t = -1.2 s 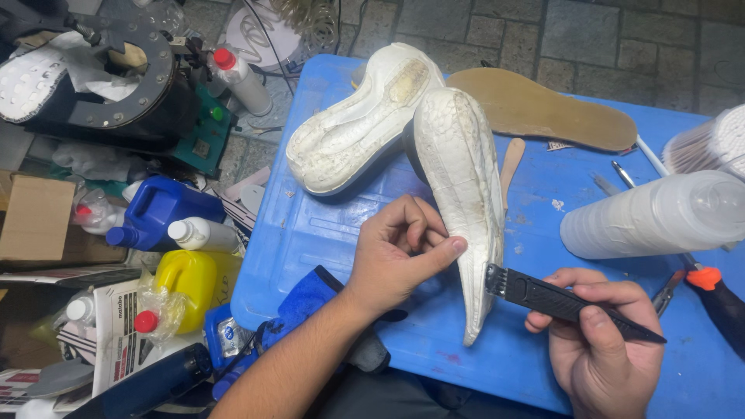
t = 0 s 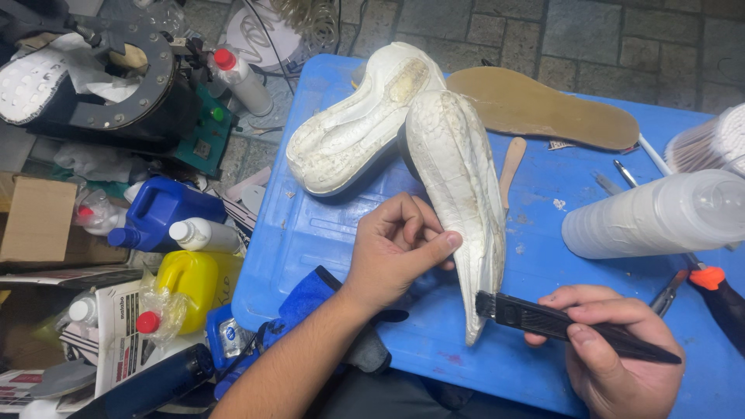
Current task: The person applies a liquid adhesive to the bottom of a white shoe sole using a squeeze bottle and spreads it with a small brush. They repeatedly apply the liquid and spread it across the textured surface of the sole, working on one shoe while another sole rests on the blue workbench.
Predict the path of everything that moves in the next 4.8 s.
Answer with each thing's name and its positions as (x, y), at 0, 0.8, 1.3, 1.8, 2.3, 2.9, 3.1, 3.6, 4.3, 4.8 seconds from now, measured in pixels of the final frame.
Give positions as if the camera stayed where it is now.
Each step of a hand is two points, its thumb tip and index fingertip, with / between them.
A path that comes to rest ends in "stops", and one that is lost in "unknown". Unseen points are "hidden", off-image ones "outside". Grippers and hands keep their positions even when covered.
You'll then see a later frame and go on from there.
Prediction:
white-soled shoe: (461, 203) (458, 206) (456, 208) (456, 199) (451, 202) (444, 209) (448, 216) (459, 227) (459, 221) (458, 213)
small black brush: (573, 327) (587, 343) (603, 337) (654, 342) (619, 356) (588, 307) (578, 299) (579, 304) (595, 318) (616, 325)
left hand: (451, 239)/(410, 240) (446, 233)/(409, 235) (443, 232)/(408, 236) (427, 219)/(397, 187) (404, 205)/(403, 159) (404, 220)/(415, 164) (406, 222)/(418, 173) (415, 230)/(427, 184) (415, 229)/(424, 184) (413, 221)/(421, 179)
right hand: (580, 333)/(577, 319) (588, 345)/(588, 330) (605, 340)/(608, 327) (695, 330)/(665, 337) (665, 331)/(635, 346) (609, 314)/(591, 299) (597, 298)/(576, 286) (592, 304)/(578, 295) (604, 318)/(594, 311) (619, 325)/(611, 315)

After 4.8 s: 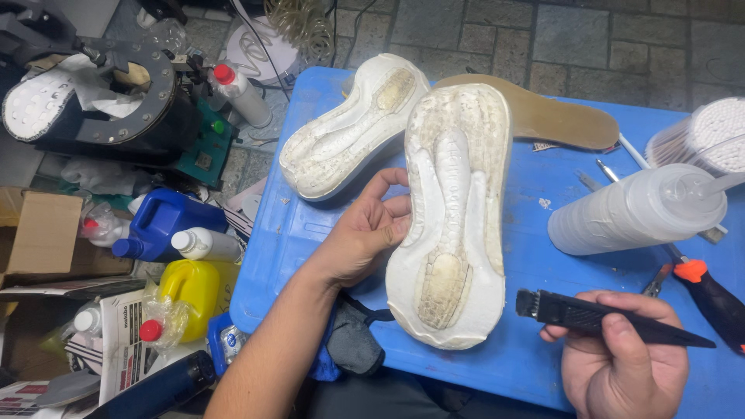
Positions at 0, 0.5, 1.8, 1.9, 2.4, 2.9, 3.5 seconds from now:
small black brush: (610, 322) (599, 317) (565, 322) (565, 320) (569, 311) (567, 317) (575, 317)
left hand: (407, 222)/(415, 183) (405, 221)/(414, 179) (403, 213)/(408, 168) (403, 213)/(408, 169) (403, 215)/(411, 171) (405, 219)/(415, 175) (406, 221)/(416, 178)
right hand: (613, 322)/(605, 313) (602, 322)/(600, 313) (563, 328)/(577, 318) (562, 325)/(574, 315) (568, 316)/(580, 307) (567, 322)/(577, 311) (577, 321)/(585, 312)

